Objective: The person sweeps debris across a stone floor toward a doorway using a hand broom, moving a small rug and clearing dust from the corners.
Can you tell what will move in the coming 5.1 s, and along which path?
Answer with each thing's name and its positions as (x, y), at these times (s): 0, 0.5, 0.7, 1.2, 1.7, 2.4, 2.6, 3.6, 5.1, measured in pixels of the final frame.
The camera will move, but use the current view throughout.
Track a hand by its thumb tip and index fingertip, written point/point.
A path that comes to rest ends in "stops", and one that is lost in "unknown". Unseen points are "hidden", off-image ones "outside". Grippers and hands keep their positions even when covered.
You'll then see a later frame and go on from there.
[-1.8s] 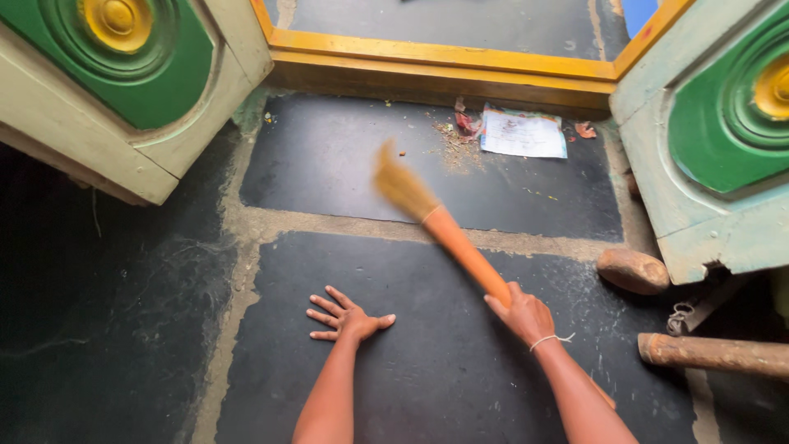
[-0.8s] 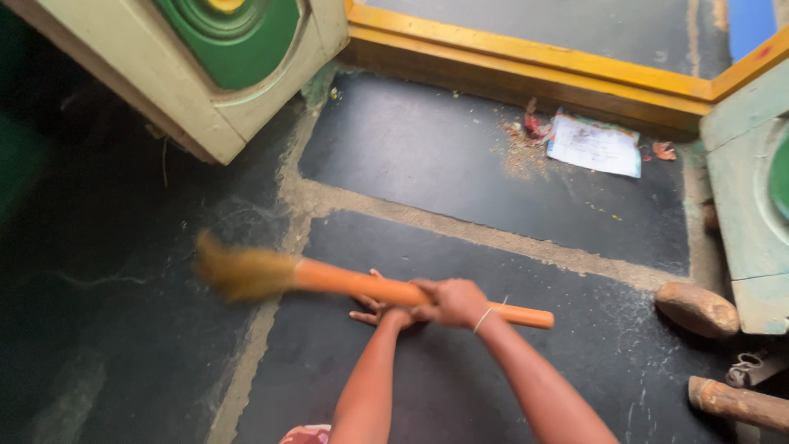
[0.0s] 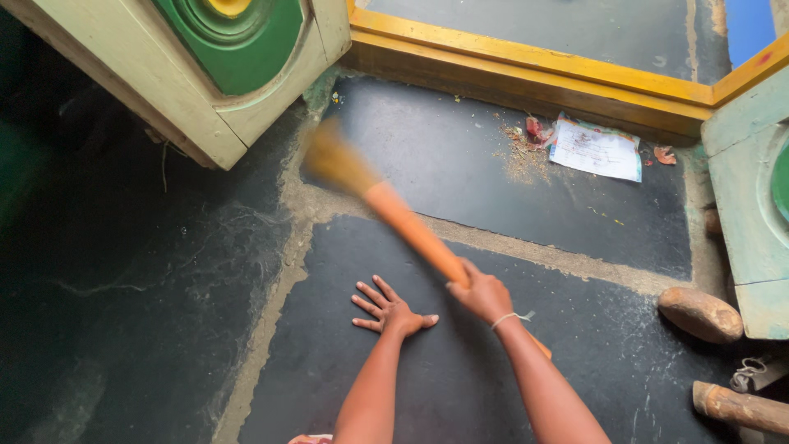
grass hand broom with orange handle: (419, 237) (387, 190) (446, 211) (453, 219) (419, 241) (425, 249) (529, 259) (399, 265) (530, 212)
right hand: (449, 286)/(458, 258) (395, 238)/(410, 205) (433, 245)/(439, 243) (451, 263)/(465, 246) (432, 291)/(450, 262) (447, 309)/(462, 283) (515, 307)/(531, 293) (422, 324)/(439, 301) (514, 247)/(511, 241)

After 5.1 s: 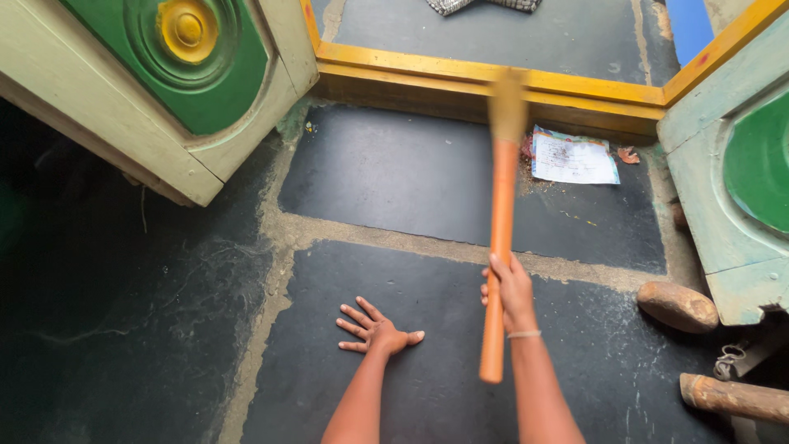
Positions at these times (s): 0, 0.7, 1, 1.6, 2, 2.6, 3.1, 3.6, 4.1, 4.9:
grass hand broom with orange handle: (502, 222) (500, 219) (537, 218) (520, 227) (422, 231) (384, 240) (371, 269) (392, 250) (423, 259) (447, 289)
right hand: (490, 257)/(488, 251) (493, 248)/(491, 240) (530, 248)/(526, 244) (497, 267)/(499, 271) (434, 274)/(442, 254) (414, 293)/(425, 273) (388, 315)/(400, 299) (392, 307)/(403, 288) (411, 298)/(417, 295) (431, 337)/(436, 335)

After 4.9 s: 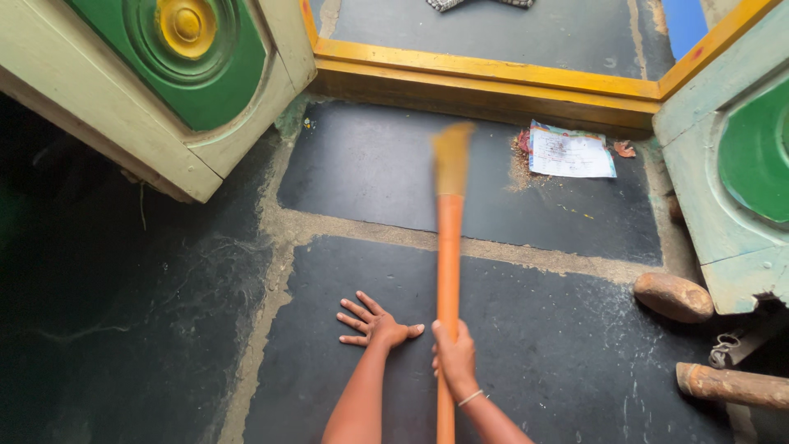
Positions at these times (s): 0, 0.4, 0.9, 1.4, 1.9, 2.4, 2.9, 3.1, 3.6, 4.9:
grass hand broom with orange handle: (449, 277) (455, 262) (395, 302) (489, 288) (582, 312) (538, 359) (497, 351) (557, 292) (514, 272) (563, 223)
left hand: (423, 328)/(355, 294) (420, 331)/(353, 295) (419, 333)/(353, 296) (420, 331)/(352, 296) (416, 318)/(352, 299) (380, 265)/(354, 264) (380, 260)/(350, 264) (385, 266)/(357, 266) (412, 229)/(365, 223) (429, 227)/(363, 216)
right hand: (433, 324)/(438, 323) (470, 311)/(480, 309) (432, 350)/(448, 335) (511, 348)/(534, 342) (607, 382)/(637, 392) (591, 415)/(617, 405) (548, 402)/(573, 396) (574, 354)/(603, 365) (534, 320)/(562, 329) (577, 256)/(600, 274)

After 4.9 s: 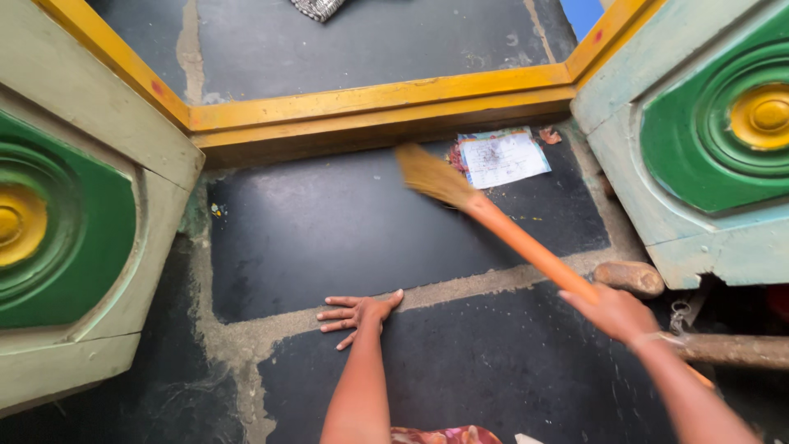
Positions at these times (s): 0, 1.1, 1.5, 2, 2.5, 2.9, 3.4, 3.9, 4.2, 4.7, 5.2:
grass hand broom with orange handle: (539, 257) (509, 305) (491, 331) (500, 300) (510, 274) (444, 130) (423, 284) (443, 315) (460, 258) (545, 309) (543, 285)
left hand: (402, 293)/(326, 303) (398, 292)/(322, 301) (387, 289)/(313, 305) (401, 295)/(323, 306) (411, 280)/(355, 272) (496, 170)/(458, 153) (398, 293)/(442, 289) (419, 317)/(458, 323) (433, 280)/(468, 259) (525, 327)/(542, 299) (565, 296)/(562, 283)
right hand: (565, 297)/(588, 302) (550, 343)/(563, 338) (545, 362)/(559, 344) (554, 328)/(573, 316) (552, 310)/(574, 305) (496, 242)/(485, 242) (648, 282)/(635, 282) outside outside (660, 435)/outside (659, 430)/outside

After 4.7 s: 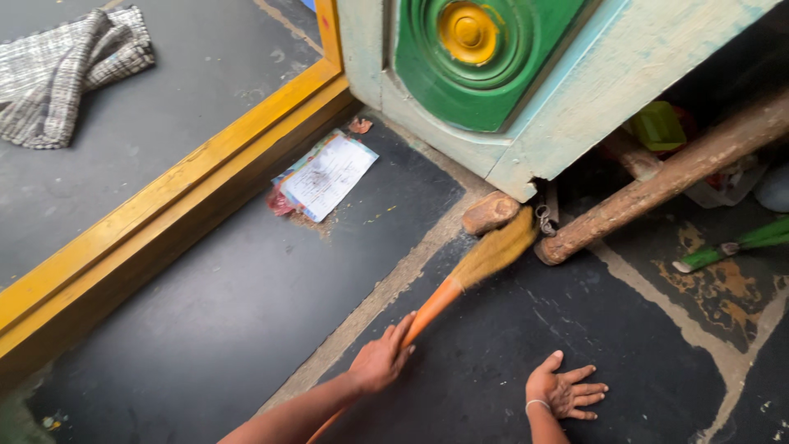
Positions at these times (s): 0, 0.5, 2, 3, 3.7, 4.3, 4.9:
grass hand broom with orange handle: (417, 323) (402, 306) (323, 340) (324, 330) (307, 248) (326, 263) (265, 361)
left hand: (411, 353)/(410, 316) (420, 307)/(417, 290) (312, 374)/(327, 333) (315, 355)/(344, 315) (319, 251)/(319, 216) (326, 281)/(334, 247) (257, 386)/(279, 344)
right hand: (559, 349)/(600, 367) (556, 346)/(594, 363) (566, 352)/(605, 369) (423, 309)/(451, 284) stops

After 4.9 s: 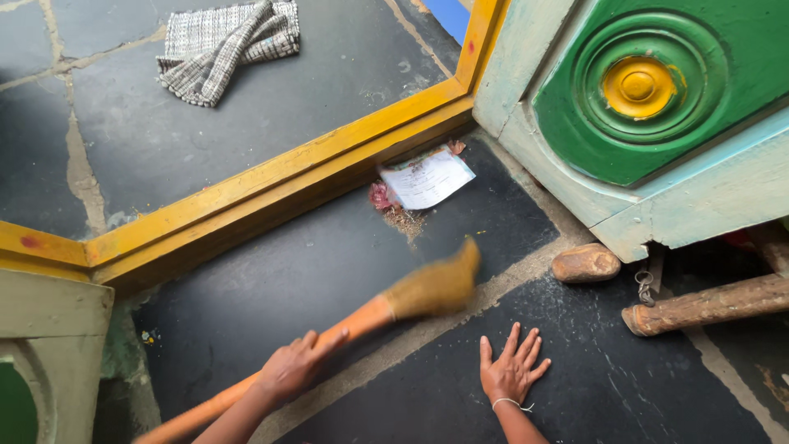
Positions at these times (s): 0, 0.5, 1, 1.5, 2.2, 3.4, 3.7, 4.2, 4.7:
grass hand broom with orange handle: (327, 342) (310, 346) (297, 362) (249, 288) (251, 231) (254, 234) (254, 224) stops
white printed paper with colorful border: (427, 178) (427, 178) (427, 178) (427, 178) (427, 178) (425, 220) (428, 231) (383, 97) (359, 81)
crumpled dark red scrap: (380, 196) (380, 196) (380, 196) (380, 196) (380, 196) (375, 222) (379, 209) (369, 48) (333, 106)
left hand: (313, 362)/(342, 330) (302, 363)/(331, 336) (285, 380)/(314, 351) (250, 317)/(239, 284) (261, 242)/(220, 210) (268, 240)/(208, 224) (295, 236)/(266, 210) (372, 258)/(312, 233) (371, 258)/(311, 230)
right hand: (484, 341)/(520, 324) (487, 340)/(522, 322) (482, 327)/(512, 312) (359, 339)/(366, 280) (356, 342)/(361, 269) (383, 223)/(375, 214) (383, 210)/(380, 204) (365, 57)/(368, 51) (380, 89)/(391, 66)

